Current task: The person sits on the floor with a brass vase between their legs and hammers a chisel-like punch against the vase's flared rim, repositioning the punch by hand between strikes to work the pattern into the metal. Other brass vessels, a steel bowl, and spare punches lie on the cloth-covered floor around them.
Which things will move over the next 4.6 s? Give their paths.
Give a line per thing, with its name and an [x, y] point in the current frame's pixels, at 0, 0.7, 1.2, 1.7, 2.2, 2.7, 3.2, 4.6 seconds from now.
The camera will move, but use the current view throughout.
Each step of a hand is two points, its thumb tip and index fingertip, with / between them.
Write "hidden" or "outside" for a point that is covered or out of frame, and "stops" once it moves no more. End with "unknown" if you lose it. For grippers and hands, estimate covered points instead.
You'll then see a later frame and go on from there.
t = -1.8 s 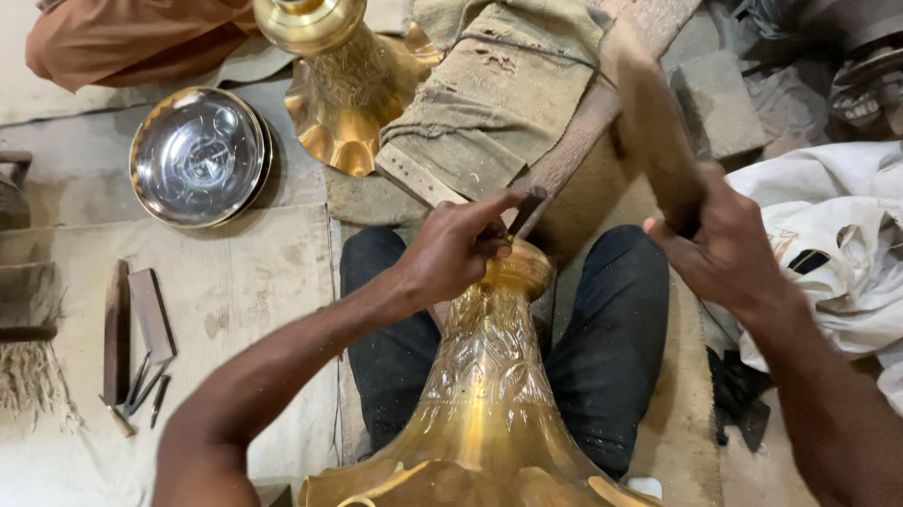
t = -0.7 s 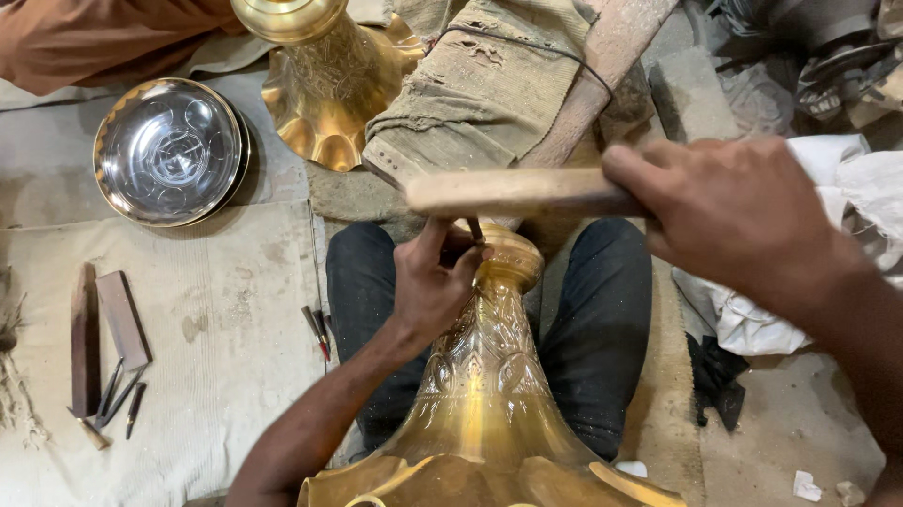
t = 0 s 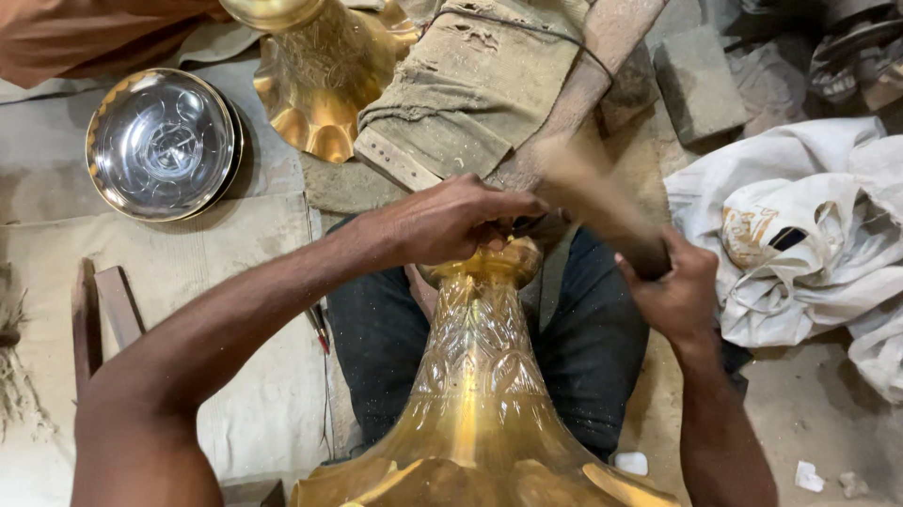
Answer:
wooden mallet stick: [607, 207] [647, 195] [593, 102] [474, 152] [453, 157] [498, 141] [585, 139] [582, 156]
metal engraving punch: [525, 225] [521, 217] [486, 191] [437, 206] [432, 215] [452, 198] [496, 210] [479, 209]
left hand: [512, 237]/[549, 213] [488, 223]/[535, 202] [455, 210]/[485, 174] [442, 229]/[438, 197] [459, 229]/[423, 194] [461, 225]/[452, 185] [477, 227]/[494, 199] [449, 224]/[483, 191]
right hand: [615, 258]/[633, 243] [629, 250]/[640, 246] [632, 203]/[619, 176] [586, 155]/[590, 131] [582, 140]/[584, 105] [625, 156]/[627, 133] [655, 235]/[646, 200] [624, 256]/[651, 170]

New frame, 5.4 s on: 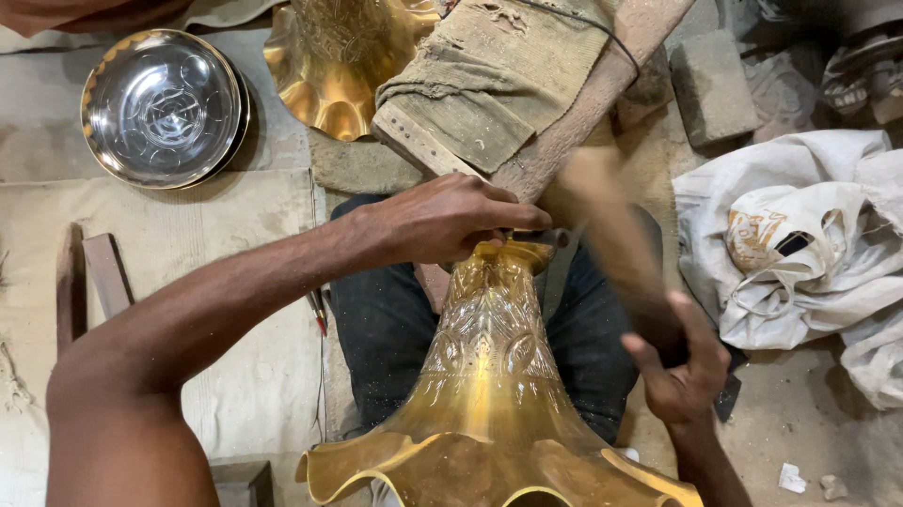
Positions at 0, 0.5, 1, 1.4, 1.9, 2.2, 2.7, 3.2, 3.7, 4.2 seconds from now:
wooden mallet stick: [625, 256] [649, 209] [615, 146] [540, 137] [514, 125] [604, 117] [667, 152] [759, 132] [725, 150] [722, 99]
metal engraving punch: [536, 237] [530, 201] [508, 189] [454, 184] [457, 190] [487, 183] [521, 196] [539, 204] [519, 205] [512, 195]
left hand: [513, 253]/[547, 229] [499, 208]/[540, 186] [486, 206]/[512, 177] [474, 213]/[458, 176] [471, 219]/[459, 184] [477, 204]/[489, 161] [494, 207]/[537, 176] [502, 213]/[547, 183] [483, 215]/[536, 183] [486, 207]/[526, 177]
right hand: [626, 338]/[681, 294] [648, 302]/[700, 256] [649, 241]/[670, 165] [618, 188]/[595, 113] [600, 196]/[571, 110] [608, 240]/[646, 152] [644, 219]/[677, 184] [661, 188]/[685, 173] [668, 199]/[693, 184] [661, 173]/[676, 152]

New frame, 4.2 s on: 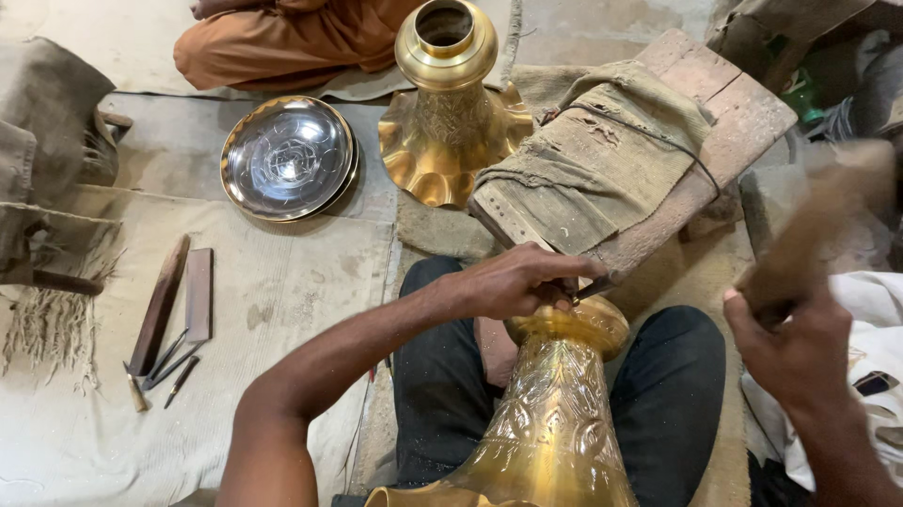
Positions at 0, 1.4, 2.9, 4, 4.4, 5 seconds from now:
wooden mallet stick: [807, 232] [543, 220] [684, 229] [679, 316] [666, 323] [731, 260]
metal engraving punch: [591, 287] [518, 279] [557, 272] [581, 316] [562, 318] [585, 283]
left hand: [563, 293]/[608, 274] [547, 297]/[524, 277] [558, 301]/[564, 258] [566, 324]/[609, 302] [559, 324]/[602, 304] [564, 300]/[596, 273]
right hand: [740, 290]/[757, 273] [658, 219]/[656, 184] [726, 270]/[757, 248] [740, 324]/[761, 317] [749, 338]/[753, 329] [725, 293]/[750, 277]

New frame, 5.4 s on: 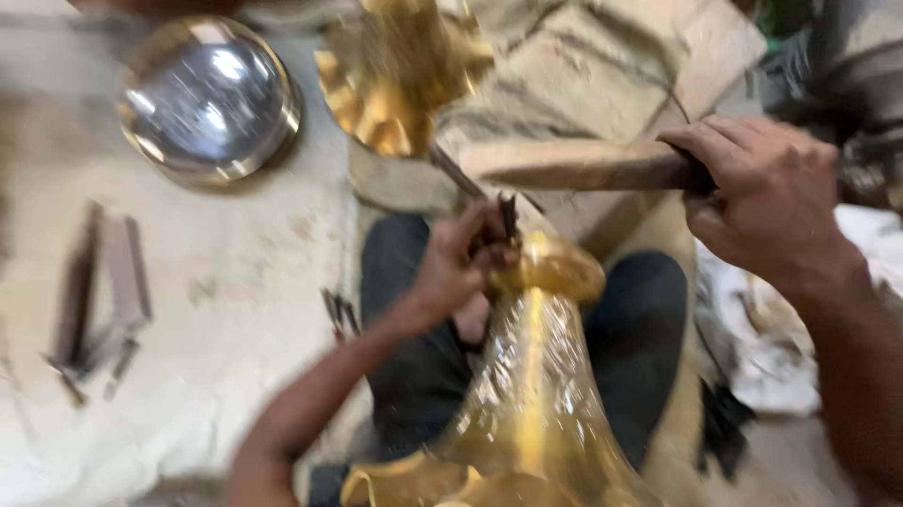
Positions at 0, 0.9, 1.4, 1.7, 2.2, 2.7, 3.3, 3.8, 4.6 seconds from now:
wooden mallet stick: [586, 165] [543, 169] [694, 291] [683, 361] [698, 374] [681, 351] [692, 295] [710, 257] [686, 256]
metal engraving punch: [508, 221] [477, 235] [380, 342] [381, 375] [337, 359] [413, 352] [550, 211] [608, 232] [635, 252]
engraved flared brass vase: [533, 387] [533, 387] [532, 374] [531, 380] [551, 397] [537, 371] [559, 406] stops
left hand: [514, 248]/[512, 209] [503, 253]/[485, 224] [396, 352]/[377, 320] [390, 381]/[379, 356] [365, 379]/[340, 337] [433, 375]/[413, 334] [549, 256]/[552, 209] [578, 238]/[625, 211] [598, 242]/[648, 241]
right hand: [684, 182]/[663, 132] [621, 159]/[583, 128] [677, 381]/[686, 345] [717, 454]/[675, 428] [669, 463]/[642, 434] [643, 397]/[636, 372] [670, 362]/[692, 337] [692, 330]/[729, 306] [689, 319]/[720, 304]

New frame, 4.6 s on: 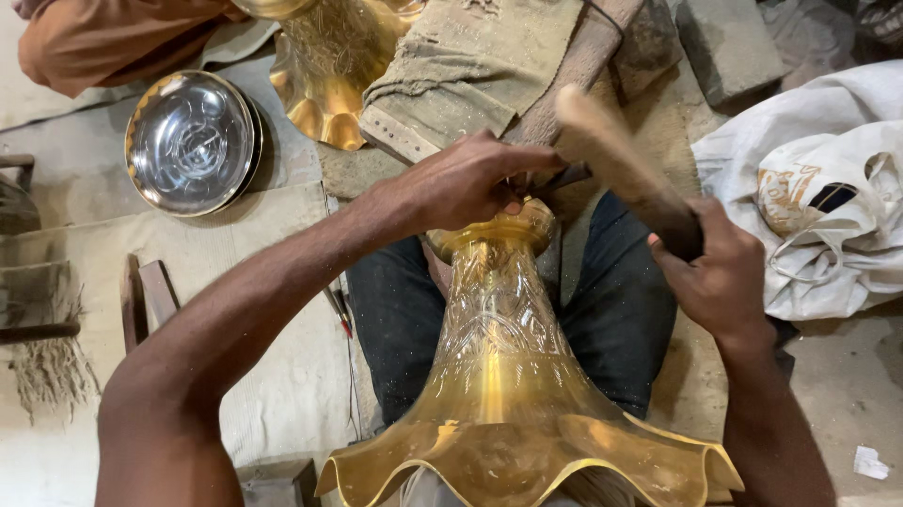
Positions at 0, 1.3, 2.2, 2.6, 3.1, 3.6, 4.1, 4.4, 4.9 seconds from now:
wooden mallet stick: [631, 172] [565, 107] [472, 79] [600, 81] [589, 100] [687, 136] [642, 230] [693, 241] [671, 162]
metal engraving punch: [559, 182] [490, 161] [470, 175] [519, 172] [491, 160] [538, 183] [538, 212] [539, 216] [537, 171]
left hand: [520, 181]/[568, 167] [485, 187]/[493, 149] [484, 194]/[470, 159] [500, 199]/[524, 158] [485, 192]/[495, 141] [507, 202]/[543, 175] [525, 227]/[557, 200] [520, 229]/[550, 207] [500, 182]/[542, 162]
right hand: [647, 237]/[676, 214] [653, 154]/[654, 127] [620, 98]/[618, 63] [642, 163]/[649, 142] [633, 147]/[660, 106] [649, 207]/[683, 198] [635, 265]/[669, 252] [643, 255]/[666, 256] [658, 222]/[692, 204]

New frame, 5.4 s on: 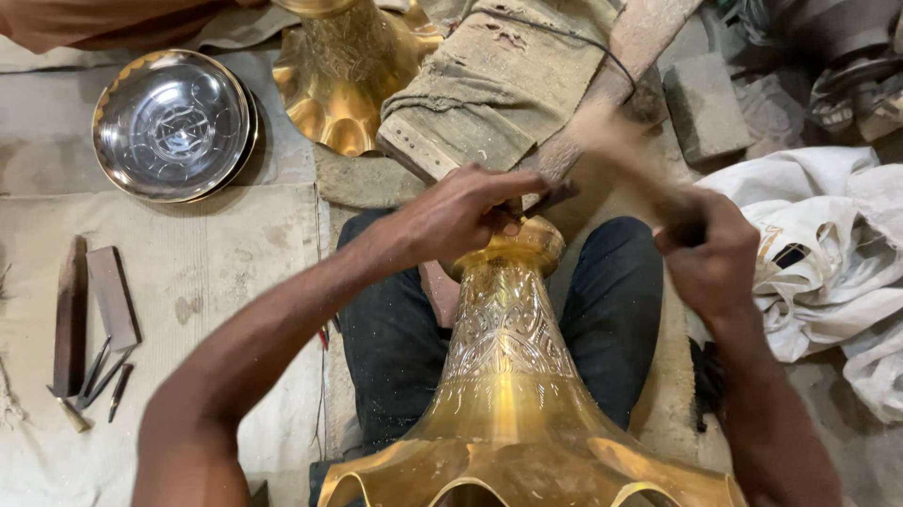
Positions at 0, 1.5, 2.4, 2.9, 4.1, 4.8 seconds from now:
wooden mallet stick: [638, 172] [613, 192] [585, 166] [497, 124] [553, 162] [596, 117]
metal engraving punch: [547, 201] [539, 209] [524, 201] [466, 193] [493, 202] [487, 192]
left hand: [506, 210]/[550, 192] [509, 217]/[558, 189] [502, 214]/[532, 180] [478, 224]/[467, 184] [491, 216]/[493, 176] [484, 218]/[492, 176]
right hand: [661, 227]/[675, 195] [647, 225]/[660, 204] [656, 203]/[664, 194] [613, 130]/[608, 110] [673, 176]/[668, 160] [634, 173]/[664, 143]

